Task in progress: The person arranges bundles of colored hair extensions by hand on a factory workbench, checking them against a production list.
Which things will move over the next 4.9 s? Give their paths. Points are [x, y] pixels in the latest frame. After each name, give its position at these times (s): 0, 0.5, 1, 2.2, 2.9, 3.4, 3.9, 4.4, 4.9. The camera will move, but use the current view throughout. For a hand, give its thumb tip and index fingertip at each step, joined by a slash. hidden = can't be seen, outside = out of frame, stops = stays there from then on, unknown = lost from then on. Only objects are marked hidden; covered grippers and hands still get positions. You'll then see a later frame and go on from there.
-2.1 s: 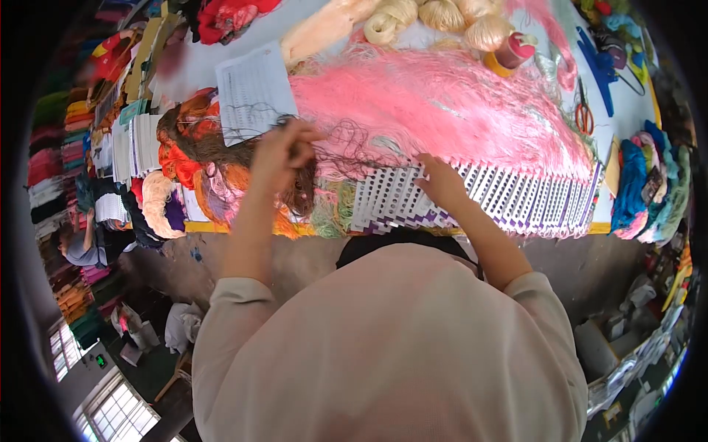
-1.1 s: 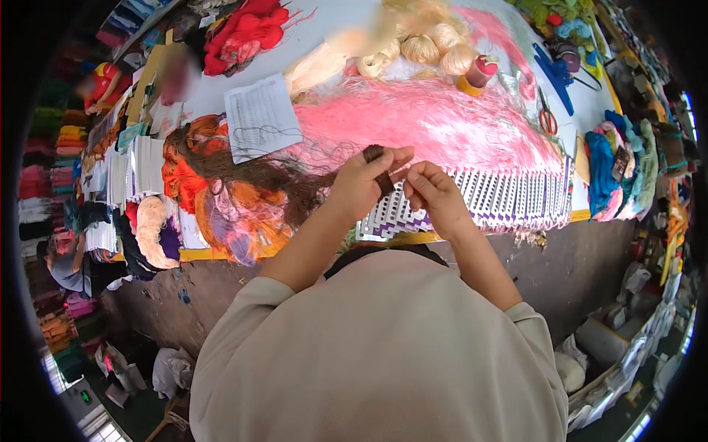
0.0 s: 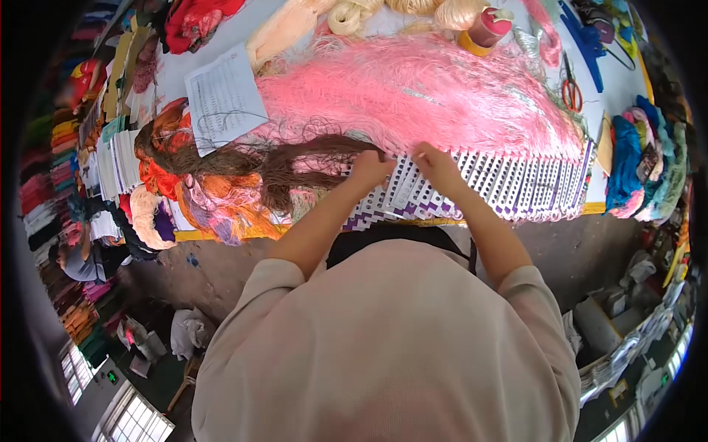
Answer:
dark brown thread bundle: [293, 160] [304, 152] [315, 148] [244, 205] [263, 175] [299, 151] [304, 145] stops
left hand: [393, 163]/[389, 168] [405, 159]/[405, 163] [402, 163]/[409, 164] [309, 164]/[345, 154] [205, 150]/[217, 143] [404, 162]/[398, 166] [414, 157]/[413, 163] [405, 151]/[410, 155] [333, 129]/[333, 139]
right hand: [422, 157]/[422, 153] [412, 156]/[414, 154] [407, 155]/[407, 158] [330, 187]/[329, 179] [598, 210]/[599, 220] [455, 151]/[455, 147] [421, 154]/[423, 152] [422, 157]/[421, 155] [416, 172]/[420, 161]

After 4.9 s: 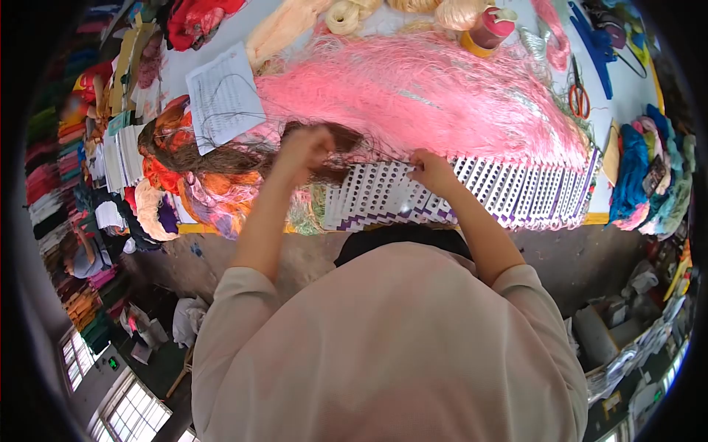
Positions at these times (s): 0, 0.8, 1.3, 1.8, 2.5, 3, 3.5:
dark brown thread bundle: [301, 149] [240, 212] [256, 203] [273, 159] [301, 146] stops
left hand: [325, 134]/[325, 144] [332, 167]/[371, 161] [357, 157]/[394, 160] [219, 131]/[228, 128] [416, 165]/[414, 168] [404, 154]/[404, 153] [422, 174]/[421, 175]
right hand: [410, 177]/[414, 165] [357, 192]/[356, 184] [378, 184]/[378, 179] [611, 218]/[612, 226] [430, 164]/[432, 165] [429, 163]/[430, 165] [424, 169]/[423, 163]

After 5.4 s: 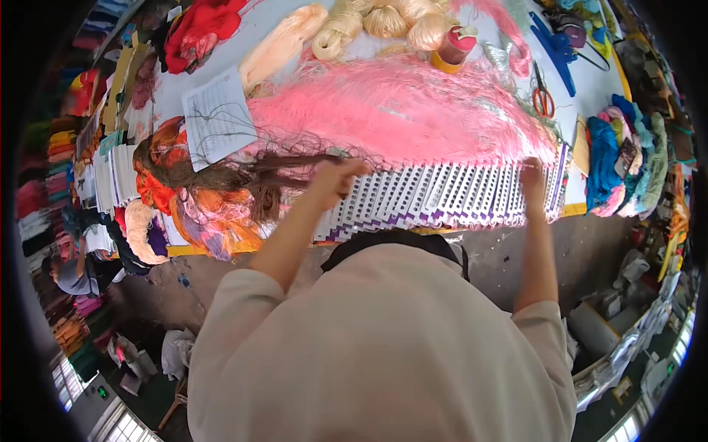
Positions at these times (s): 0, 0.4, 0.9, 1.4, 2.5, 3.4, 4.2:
dark brown thread bundle: [274, 172] [295, 155] [302, 154] [300, 156] [135, 149] [274, 213] [299, 221]
left hand: [354, 163]/[359, 167] [408, 168]/[408, 172] [399, 156]/[400, 160] [423, 172]/[423, 176] unknown
right hand: [529, 172]/[524, 168] [419, 164]/[419, 164] [421, 165]/[421, 163] [420, 166]/[419, 165] [407, 183]/[414, 173] [437, 267]/[441, 266] unknown

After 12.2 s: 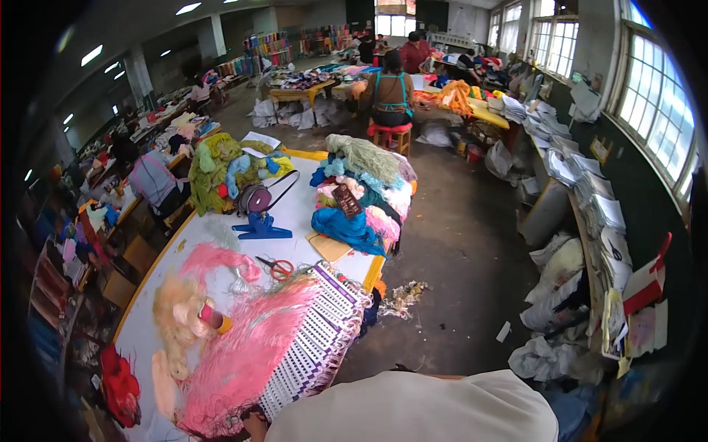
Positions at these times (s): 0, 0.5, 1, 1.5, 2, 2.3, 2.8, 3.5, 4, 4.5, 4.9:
dark brown thread bundle: hidden outside [168, 439] [171, 424] [177, 425] [189, 424] [193, 426] [195, 426] [190, 432] [218, 431] [214, 428]
left hand: [244, 407]/[251, 411] [208, 413]/[216, 417] [165, 402]/[174, 397] [175, 383]/[187, 370] [191, 393]/[200, 393] [221, 399]/[224, 398] [233, 409]/[240, 418] [146, 430]/[149, 430] [178, 438]/[177, 432] [266, 393]/[262, 392] [264, 391]/[261, 396]

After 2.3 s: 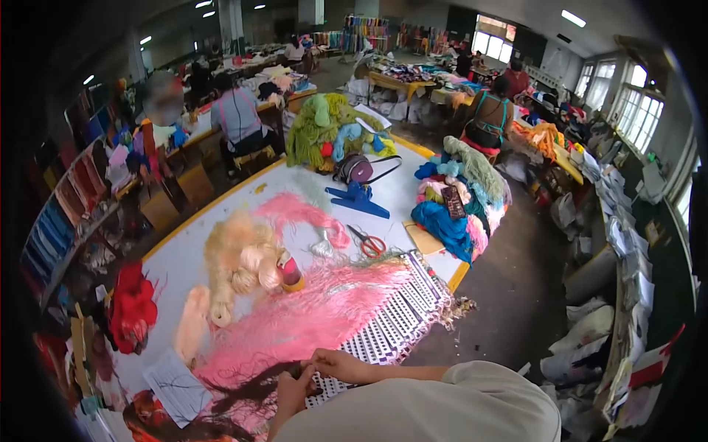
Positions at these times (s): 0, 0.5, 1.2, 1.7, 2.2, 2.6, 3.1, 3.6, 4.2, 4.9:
dark brown thread bundle: [252, 390] [263, 395] [244, 389] [226, 391] [252, 393] stops
left hand: [311, 368]/[313, 366] [329, 382]/[330, 392] [174, 382]/[179, 383] [208, 396]/[209, 388] [326, 366]/[318, 363] [327, 363]/[320, 367] [322, 363]/[316, 365] [323, 361]/[320, 363] stops
right hand: [314, 365]/[315, 367] [333, 347]/[335, 349] [520, 219]/[518, 222] [369, 322]/[368, 323] [333, 362]/[333, 360] [325, 355]/[327, 355] [325, 356]/[328, 355] [325, 356]/[327, 354] [325, 354]/[327, 354] [323, 362]/[324, 357]

